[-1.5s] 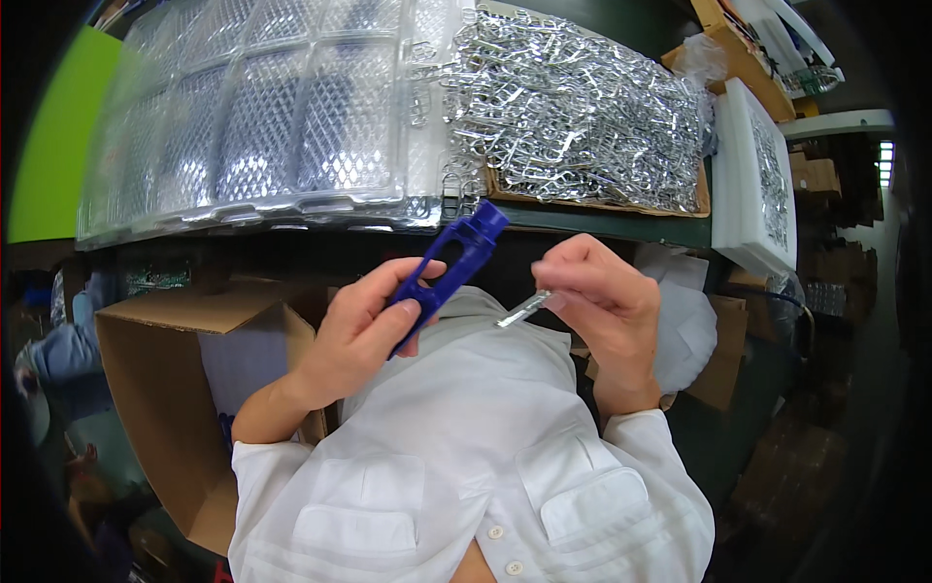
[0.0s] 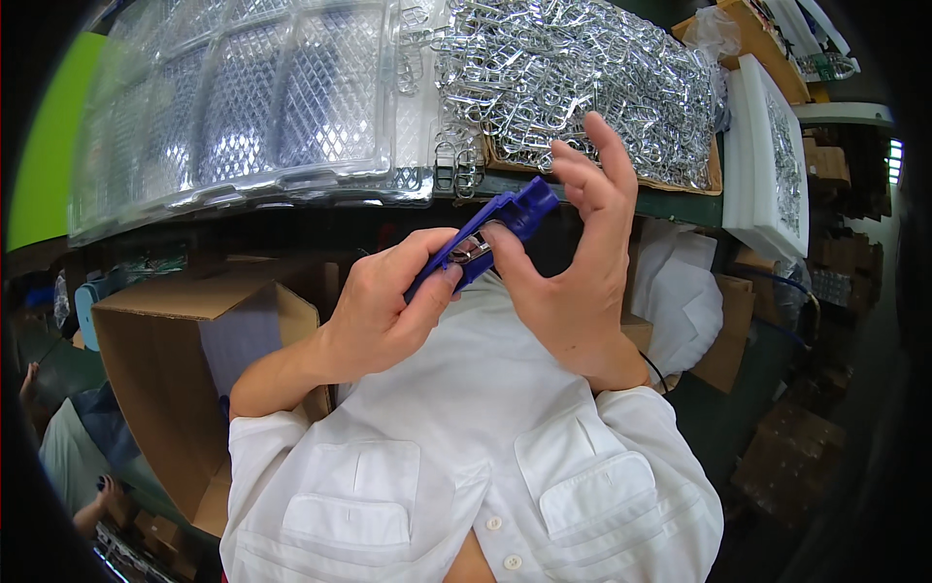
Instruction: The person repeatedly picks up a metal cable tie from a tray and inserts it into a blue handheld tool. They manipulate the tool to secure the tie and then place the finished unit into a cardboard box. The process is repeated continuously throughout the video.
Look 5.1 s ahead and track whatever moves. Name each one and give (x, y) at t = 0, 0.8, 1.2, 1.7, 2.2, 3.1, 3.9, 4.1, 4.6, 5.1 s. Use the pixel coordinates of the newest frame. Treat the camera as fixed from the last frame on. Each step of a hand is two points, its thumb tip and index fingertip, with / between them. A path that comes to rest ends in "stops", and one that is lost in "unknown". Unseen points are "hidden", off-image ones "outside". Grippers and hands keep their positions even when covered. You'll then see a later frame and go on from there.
blue plastic tool housing: (478, 242) (482, 217) (479, 270) (469, 259) (445, 208) outside hidden hidden hidden hidden
shiny metal oval clip: (470, 252) (485, 228) (495, 266) (480, 252) (445, 192) hidden hidden hidden hidden hidden
blue plastic tool housing: hidden hidden hidden hidden hidden hidden (264, 420) (264, 420) (265, 401) (271, 336)
shiny metal oval clip: hidden hidden hidden hidden hidden hidden hidden hidden (544, 186) (461, 224)
left hand: (451, 274)/(467, 240) (467, 245)/(470, 233) (451, 306)/(455, 229) (436, 303)/(439, 231) (399, 270)/(391, 192) (142, 386)/(126, 375) (242, 425)/(239, 423) (277, 432)/(268, 428) (274, 407)/(263, 392) (290, 338)/(264, 338)
right hand: (504, 222)/(543, 166) (501, 217)/(516, 184) (527, 300)/(525, 215) (516, 287)/(514, 210) (496, 223)/(476, 146) outside (492, 168)/(482, 145) (494, 171)/(485, 147) (545, 184)/(542, 158) (468, 235)/(462, 215)

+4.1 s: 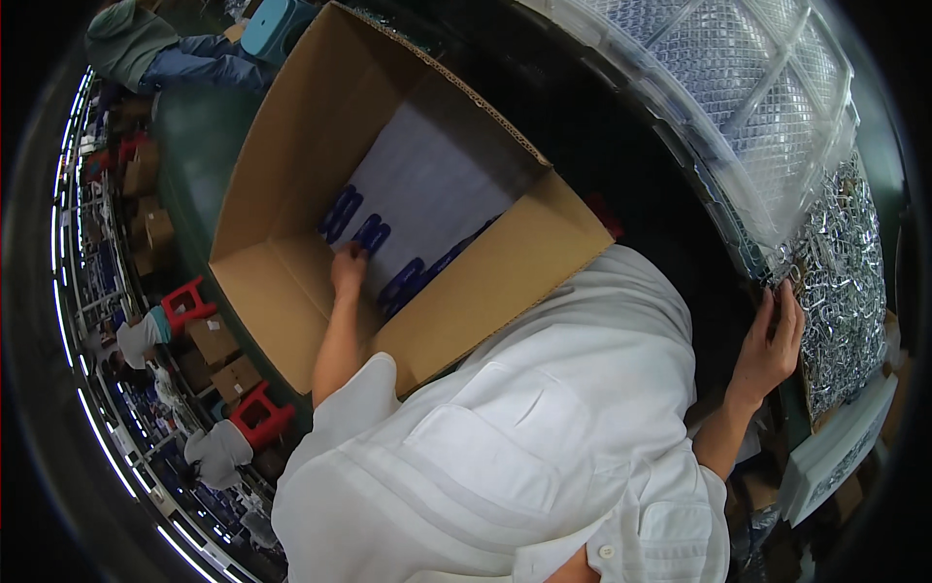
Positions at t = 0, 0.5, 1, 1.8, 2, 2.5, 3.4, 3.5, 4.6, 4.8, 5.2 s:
blue plastic tool housing: (363, 238) (387, 225) (447, 182) (561, 189) (751, 341) (767, 353) (774, 338) (774, 336) (765, 343) (773, 329) (773, 335)
shiny metal oval clip: hidden (794, 343) (755, 316) (769, 360) (793, 400) (775, 359) (756, 333) (757, 332) (759, 334) (764, 320) (777, 338)
left hand: (360, 253)/(354, 242) (390, 237)/(395, 218) (462, 200)/(437, 177) (524, 202)/(571, 171) (728, 335)/(737, 317) (729, 356)/(758, 346) (750, 336)/(731, 340) (750, 334)/(729, 341) (752, 332)/(748, 332) (750, 332)/(752, 324) (750, 338)/(749, 319)
right hand: (774, 294)/(789, 279) (798, 345)/(806, 327) (752, 327)/(759, 311) (774, 364)/(786, 345) (798, 396)/(819, 389) (783, 365)/(797, 370) (767, 338)/(797, 336) (767, 335)/(797, 334) (772, 369)/(806, 372) (769, 365)/(791, 365) (772, 348)/(793, 345)

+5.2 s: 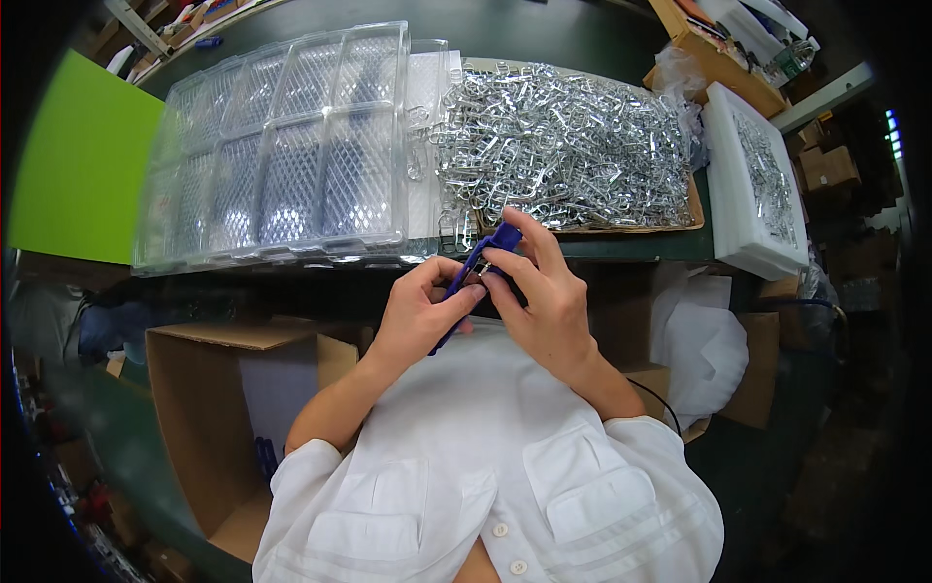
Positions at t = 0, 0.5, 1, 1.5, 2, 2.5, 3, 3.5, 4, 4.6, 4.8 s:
blue plastic tool housing: (470, 274) (483, 296) (500, 271) (500, 277) (505, 281) (504, 281) (510, 282) (507, 275) (534, 262) stops
shiny metal oval clip: (481, 270) (508, 292) (515, 280) (513, 265) (506, 262) (502, 267) (506, 275) (505, 270) hidden hidden hidden
left hand: (481, 291)/(474, 281) (500, 320)/(497, 307) (506, 301)/(506, 282) (502, 303)/(501, 262) (504, 303)/(508, 267) (496, 291)/(505, 270) (496, 285)/(508, 277) (497, 281)/(508, 273) (506, 269)/(507, 268) (485, 286)/(484, 270) (488, 287)/(488, 266)
right hand: (494, 276)/(496, 255) (522, 295)/(528, 273) (519, 285)/(532, 269) (530, 261)/(540, 253) (526, 252)/(535, 248) (522, 259)/(535, 254) (526, 261)/(539, 214) (521, 255)/(532, 224) (528, 249)/(540, 218) (533, 258)/(538, 227) (539, 254)/(548, 234)

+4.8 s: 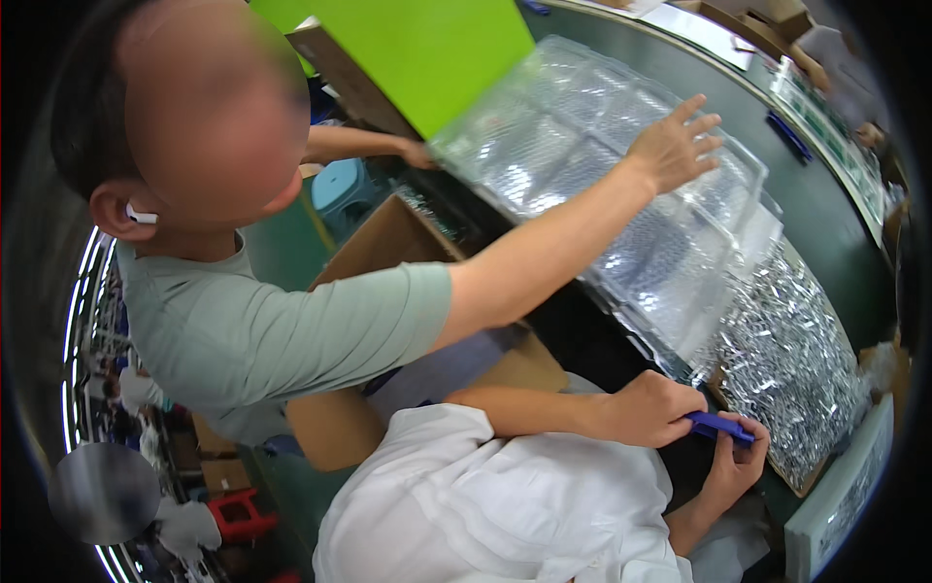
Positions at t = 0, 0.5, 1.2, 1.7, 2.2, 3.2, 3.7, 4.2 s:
blue plastic tool housing: (789, 136) (789, 136) (789, 136) (789, 136) (789, 136) (789, 136) (789, 136) (738, 90)
blue plastic tool housing: (706, 423) (674, 443) (677, 441) (669, 431) (681, 441) (796, 184) stops
left hand: (685, 422)/(697, 409) (669, 453)/(697, 430) (665, 444)/(703, 419) (665, 434)/(704, 402) (666, 442)/(697, 428) (567, 313)/(576, 264) (618, 183)/(638, 151) (720, 97)/(732, 88)
right hand: (723, 425)/(740, 418) (715, 444)/(736, 438) (714, 453)/(745, 416) (706, 450)/(746, 413) (710, 451)/(749, 411) (841, 248)/(853, 234) (681, 492)/(687, 488) (640, 495)/(631, 502)

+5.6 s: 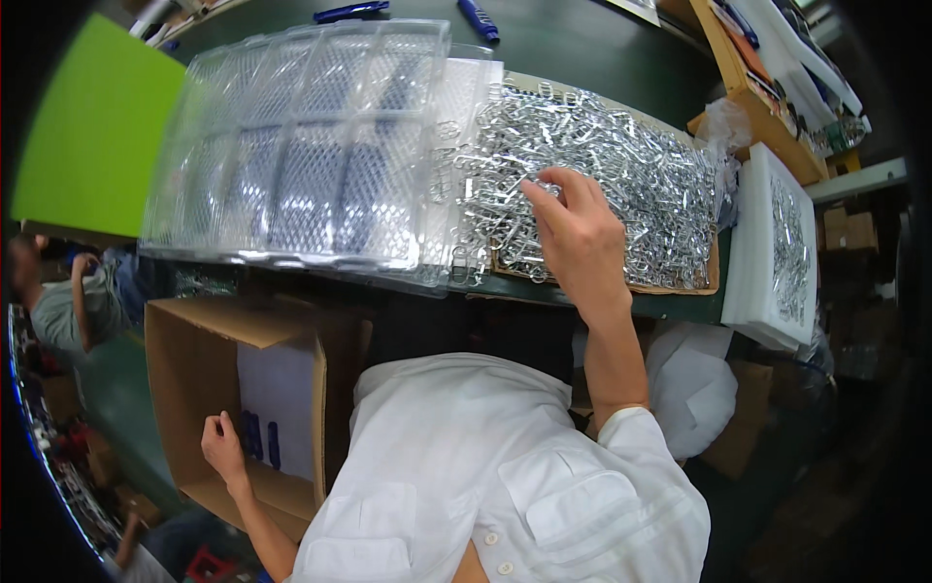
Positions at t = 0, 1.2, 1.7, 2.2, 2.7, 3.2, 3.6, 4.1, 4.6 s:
blue plastic tool housing: hidden (262, 417) (280, 363) (281, 362) (249, 375) (466, 346) (477, 347) (488, 330) (483, 323)
shiny metal oval clip: hidden (540, 276) (556, 286) (607, 305) (533, 372) (458, 360) (470, 348) (481, 341) (480, 334)
left hand: (225, 412)/(226, 420) (255, 399)/(260, 406) (271, 377)/(269, 364) (274, 373)/(271, 363) (264, 390)/(266, 372) (438, 378)/(459, 356) (453, 377)/(475, 352) (463, 359)/(478, 352) (475, 346)/(477, 360)
right hand: (552, 207)/(540, 192) (543, 291)/(548, 271) (575, 291)/(576, 274) (622, 296)/(624, 276) (549, 364)/(556, 335) (483, 347)/(485, 339) (492, 336)/(498, 332) (497, 329)/(509, 303) (494, 331)/(507, 308)

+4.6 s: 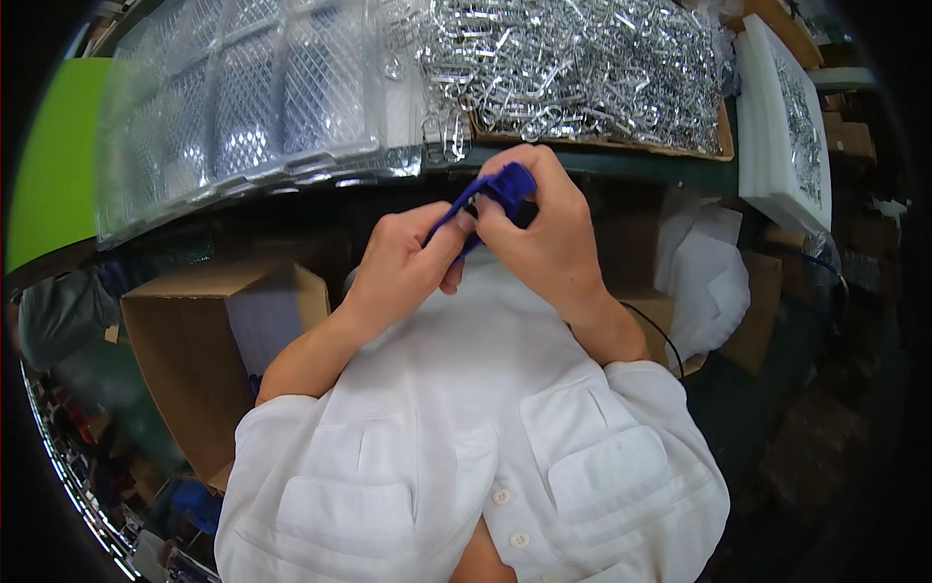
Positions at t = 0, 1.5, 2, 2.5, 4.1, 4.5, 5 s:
blue plastic tool housing: (473, 207) outside stops
shiny metal oval clip: (469, 213) hidden hidden hidden hidden hidden outside
blue plastic tool housing: hidden hidden (267, 391) (261, 388) (248, 371) (260, 283) (417, 244)
shiny metal oval clip: hidden hidden hidden hidden (616, 185) (549, 177) (508, 312)
left hand: (466, 229)/(473, 247) (209, 356)/(198, 348) (269, 406)/(260, 400) (265, 384)/(257, 381) (238, 360)/(240, 350) (233, 303)/(282, 238) (403, 248)/(466, 221)
right hand: (486, 206)/(496, 174) outside (643, 48)/(626, 27) (591, 89)/(579, 70) (620, 185)/(614, 156) (576, 177)/(571, 156) (532, 310)/(528, 299)

